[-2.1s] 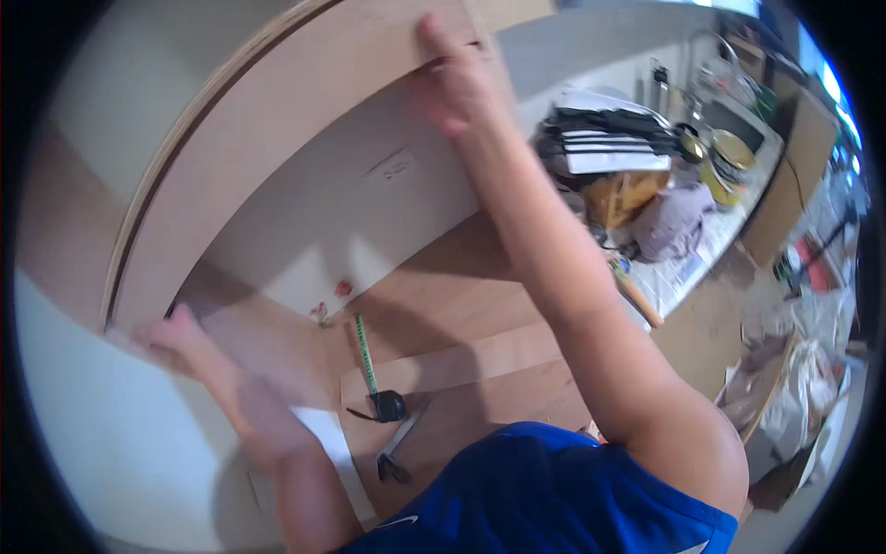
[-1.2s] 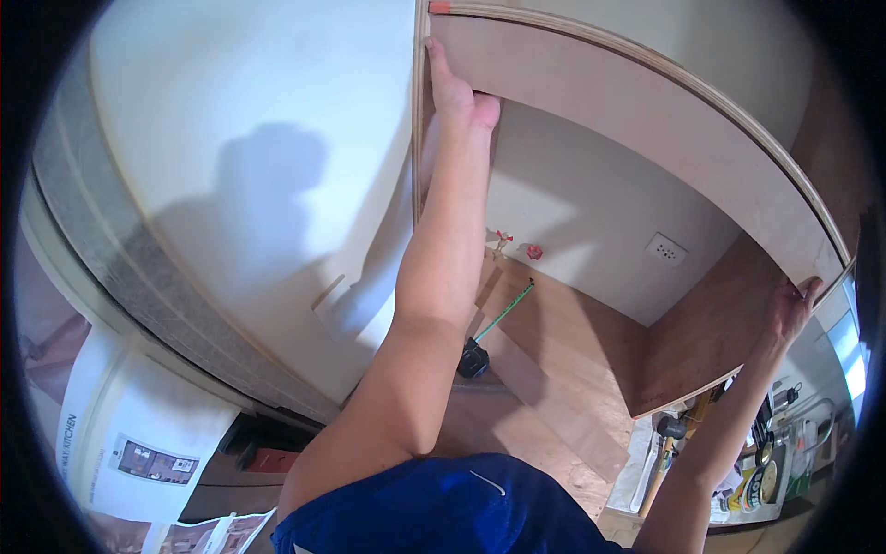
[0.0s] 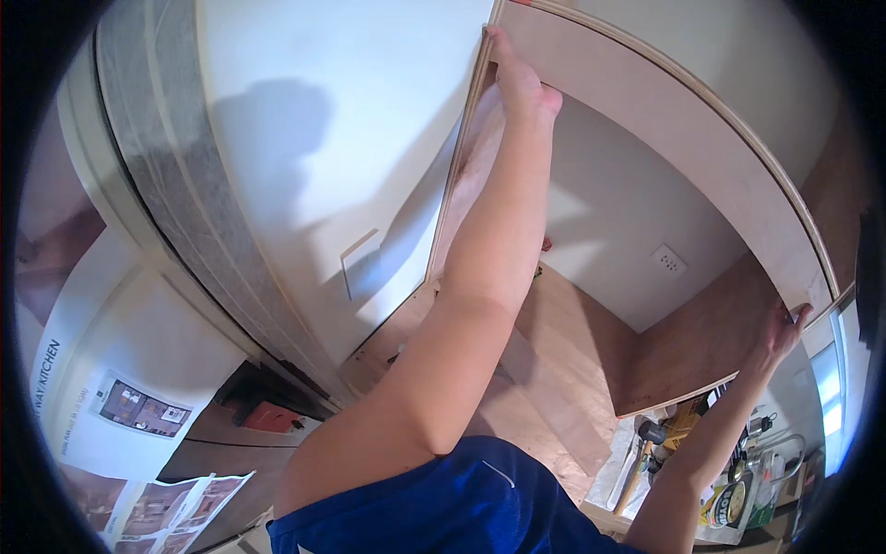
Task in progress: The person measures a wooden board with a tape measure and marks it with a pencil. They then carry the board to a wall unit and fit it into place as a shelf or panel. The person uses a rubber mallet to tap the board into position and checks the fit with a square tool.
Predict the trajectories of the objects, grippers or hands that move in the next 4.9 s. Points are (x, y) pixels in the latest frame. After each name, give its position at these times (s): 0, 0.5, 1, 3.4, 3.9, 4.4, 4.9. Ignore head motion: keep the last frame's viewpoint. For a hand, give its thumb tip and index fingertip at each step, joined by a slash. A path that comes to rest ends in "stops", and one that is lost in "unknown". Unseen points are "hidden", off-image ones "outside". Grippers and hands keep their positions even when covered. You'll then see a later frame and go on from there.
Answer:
long plywood board: (678, 132) (731, 167) (743, 194) (753, 206) (757, 207) (751, 202) (747, 194)
left hand: (485, 28)/(520, 22) (503, 35)/(527, 28) (500, 15)/(499, 6) (572, 60)/(567, 54) (598, 71)/(589, 60) (588, 71)/(592, 65) (573, 66)/(573, 58)
right hand: (809, 310)/(807, 293) (809, 344)/(799, 326) (776, 313)/(782, 300) (796, 328)/(791, 303) (796, 323)/(793, 306) stops

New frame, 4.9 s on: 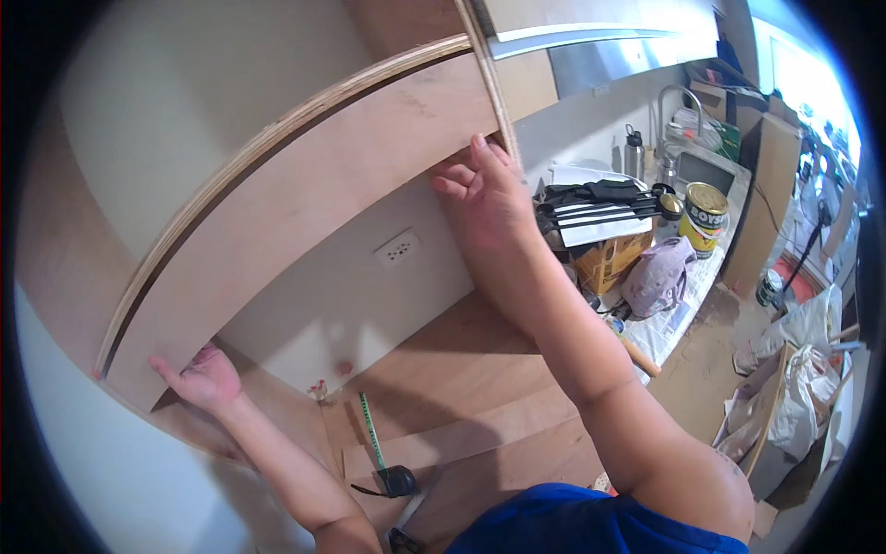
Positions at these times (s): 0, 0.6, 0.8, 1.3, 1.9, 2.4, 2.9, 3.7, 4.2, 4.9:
long plywood board: (284, 201) (243, 247) (244, 237) (269, 295) (204, 358) (375, 310) (279, 338) (271, 225) (261, 223) (232, 264)
left hand: (150, 360)/(154, 332) (144, 381)/(151, 348) (142, 373)/(151, 343) (172, 411)/(176, 380) (121, 416)/(134, 283) (378, 417)/(345, 395) (192, 416)/(191, 390) (131, 409)/(125, 381) (118, 396)/(104, 376) (120, 408)/(112, 381)
right hand: (480, 138)/(467, 137) (504, 103)/(484, 102) (508, 104)/(490, 100) (521, 163)/(499, 155) (446, 401)/(445, 369) (409, 330)/(403, 301) (397, 291)/(373, 287) (394, 147)/(367, 143) (391, 142)/(363, 138) (395, 148)/(378, 143)

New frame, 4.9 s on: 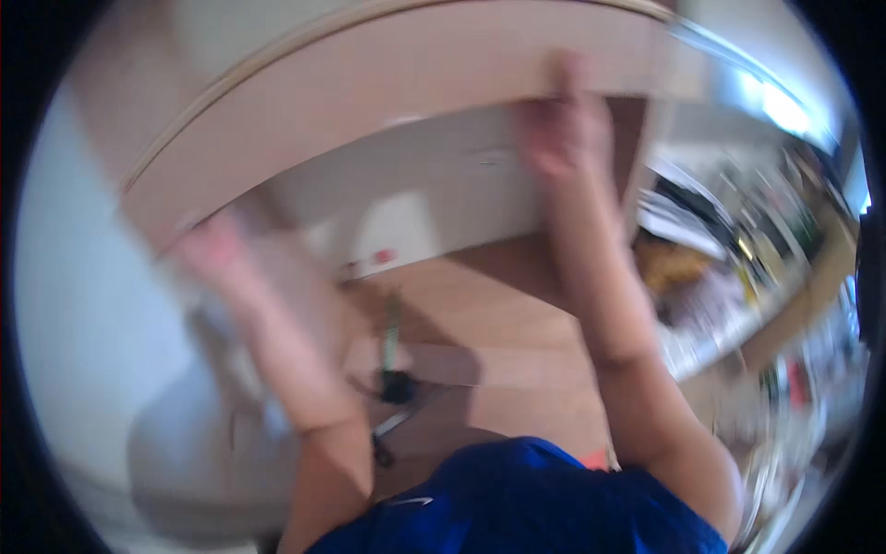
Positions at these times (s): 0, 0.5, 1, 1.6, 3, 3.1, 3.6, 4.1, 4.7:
long plywood board: (367, 80) (384, 61) stops
left hand: (138, 216)/(139, 186) (177, 198)/(188, 160) (174, 192)/(186, 159) (158, 206)/(165, 173) stops
right hand: (582, 55)/(556, 45) (616, 57)/(596, 45) (620, 56)/(600, 46) stops

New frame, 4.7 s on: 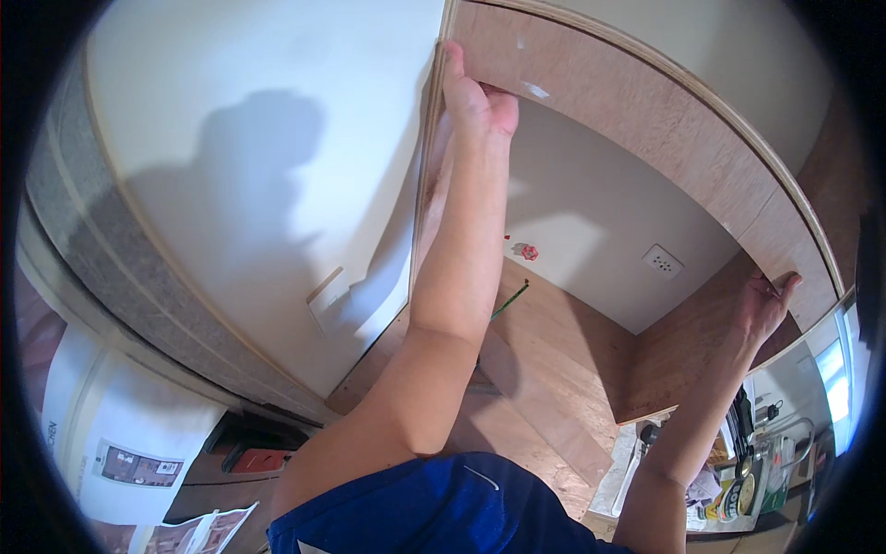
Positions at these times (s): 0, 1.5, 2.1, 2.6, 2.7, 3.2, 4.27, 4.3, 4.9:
long plywood board: (678, 136) (706, 167) (715, 168) (741, 179) (745, 191) (726, 177) (727, 182) (727, 183) (720, 176)
left hand: (443, 44)/(471, 31) (494, 55)/(512, 58) (608, 132)/(617, 139) (805, 286)/(792, 271) (811, 297)/(798, 286) (805, 312)/(795, 308) (809, 312)/(803, 301) (808, 312)/(803, 302) (809, 305)/(808, 312)
right hand: (796, 282)/(791, 270) (784, 315)/(772, 290) (772, 351)/(770, 336) (760, 327)/(783, 318) (759, 331)/(781, 316) (757, 336)/(780, 316) stops

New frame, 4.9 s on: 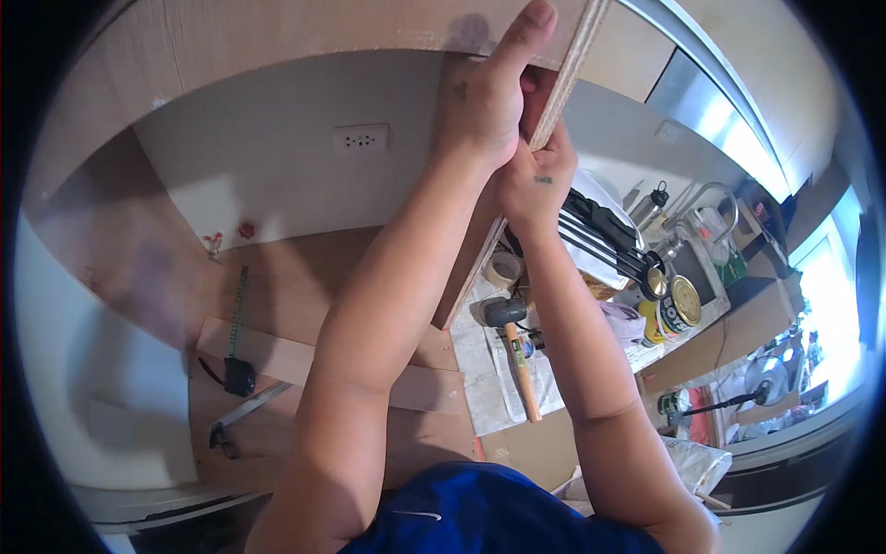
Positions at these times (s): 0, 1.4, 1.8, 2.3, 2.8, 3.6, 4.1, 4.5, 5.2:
long plywood board: (228, 28) (207, 47) (208, 38) (217, 32) (217, 29) (207, 36) (200, 38) (211, 34) (222, 26)
left hand: (508, 11)/(546, 35) (547, 57)/(532, 71) (546, 45)/(547, 45) (558, 38)/(512, 7) (555, 35)/(513, 7) (545, 44)/(516, 27) (537, 37)/(511, 21) (539, 40)/(515, 26) (460, 172)/(432, 115)
right hand: (501, 125)/(514, 95) (492, 134)/(503, 103) (590, 103)/(641, 54) outside outside outside outside outside outside

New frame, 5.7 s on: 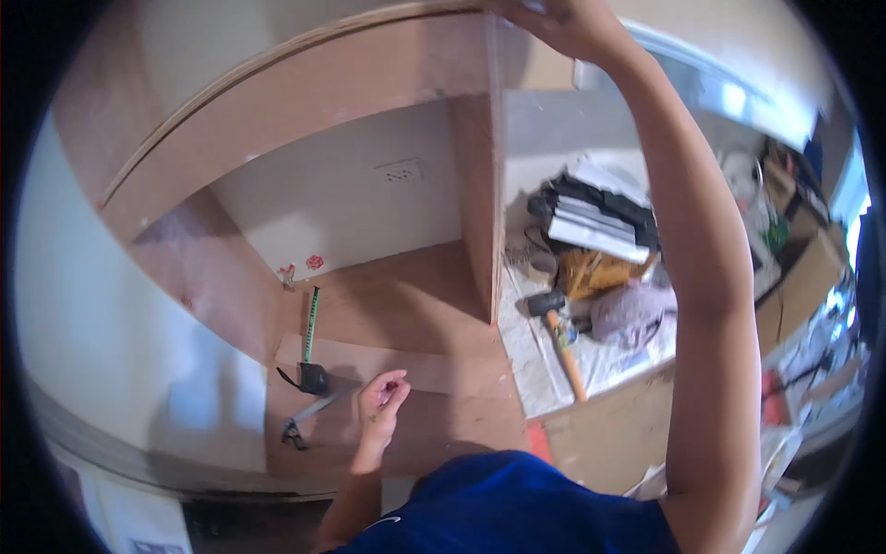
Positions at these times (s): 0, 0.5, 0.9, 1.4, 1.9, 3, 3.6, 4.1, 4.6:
black tape measure with green blade: (313, 378) (313, 378) (313, 378) (313, 378) (308, 377) (418, 450) (360, 369) (487, 356) (329, 270)
left hand: (406, 389)/(401, 373) (387, 384)/(385, 372) (403, 393)/(401, 385) (282, 397)/(279, 393) (320, 395)/(303, 375) (384, 395)/(388, 406) (247, 145)/(252, 146) (229, 130)/(233, 133) (225, 112)/(232, 116)
right hand: (507, 4)/outside (481, 397)/(483, 398) (480, 425)/(479, 423) (474, 413)/(480, 412) (405, 405)/(406, 386) (420, 480)/(424, 428) (482, 485)/(514, 450) unknown

